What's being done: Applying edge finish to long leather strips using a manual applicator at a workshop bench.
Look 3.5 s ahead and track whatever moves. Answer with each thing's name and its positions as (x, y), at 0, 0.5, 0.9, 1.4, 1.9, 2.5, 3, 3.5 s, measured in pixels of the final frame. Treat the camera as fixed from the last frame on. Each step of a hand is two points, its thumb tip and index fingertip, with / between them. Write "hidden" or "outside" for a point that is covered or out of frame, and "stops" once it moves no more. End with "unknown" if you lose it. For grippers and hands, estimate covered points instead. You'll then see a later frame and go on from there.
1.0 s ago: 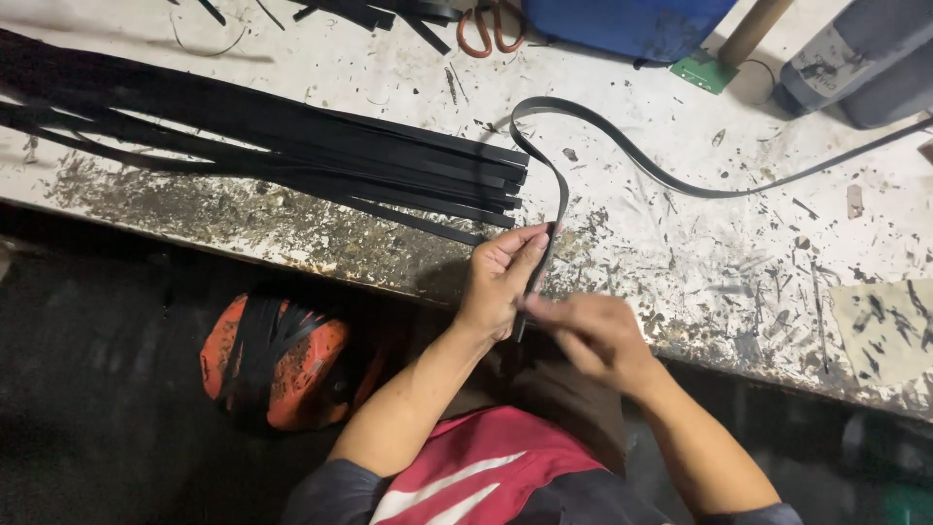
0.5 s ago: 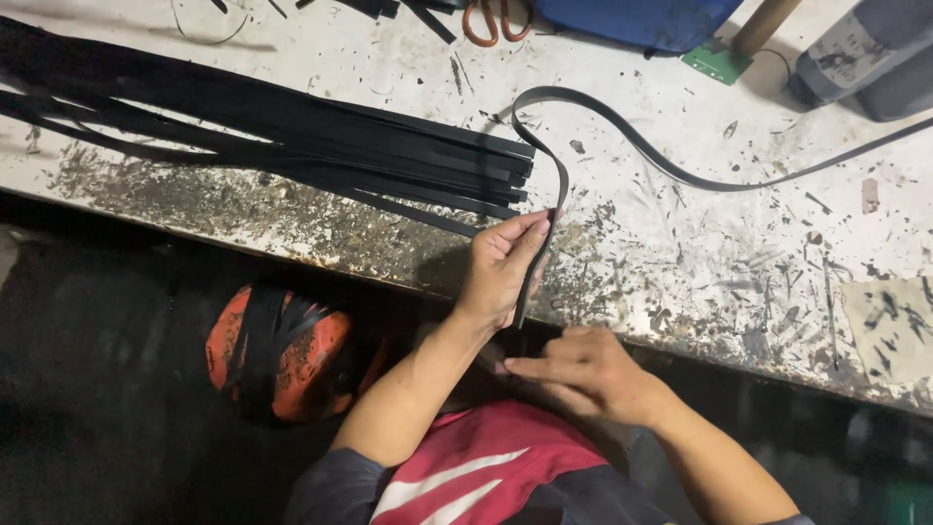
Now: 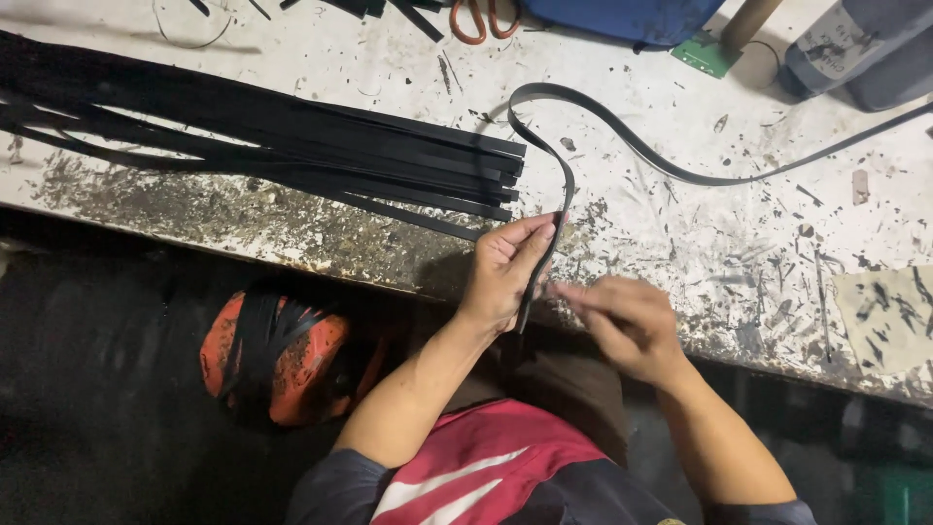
dark red stick applicator: (566, 302) (546, 314) (547, 326) (567, 276) (557, 292) (513, 392) (593, 264) (596, 248)
left hand: (550, 225)/(559, 213) (547, 228)/(556, 216) (551, 232)/(561, 219) (549, 243)/(558, 229) (548, 244)/(558, 231) (542, 237)/(554, 223) (541, 262)/(549, 247) (551, 289)/(562, 277)
right hand: (569, 310)/(545, 289) (552, 322)/(528, 307) (555, 328)/(530, 314) (575, 297)/(550, 278) (569, 304)/(547, 283) (533, 388)/(502, 363) (597, 265)/(579, 240) (560, 262)/(570, 263)

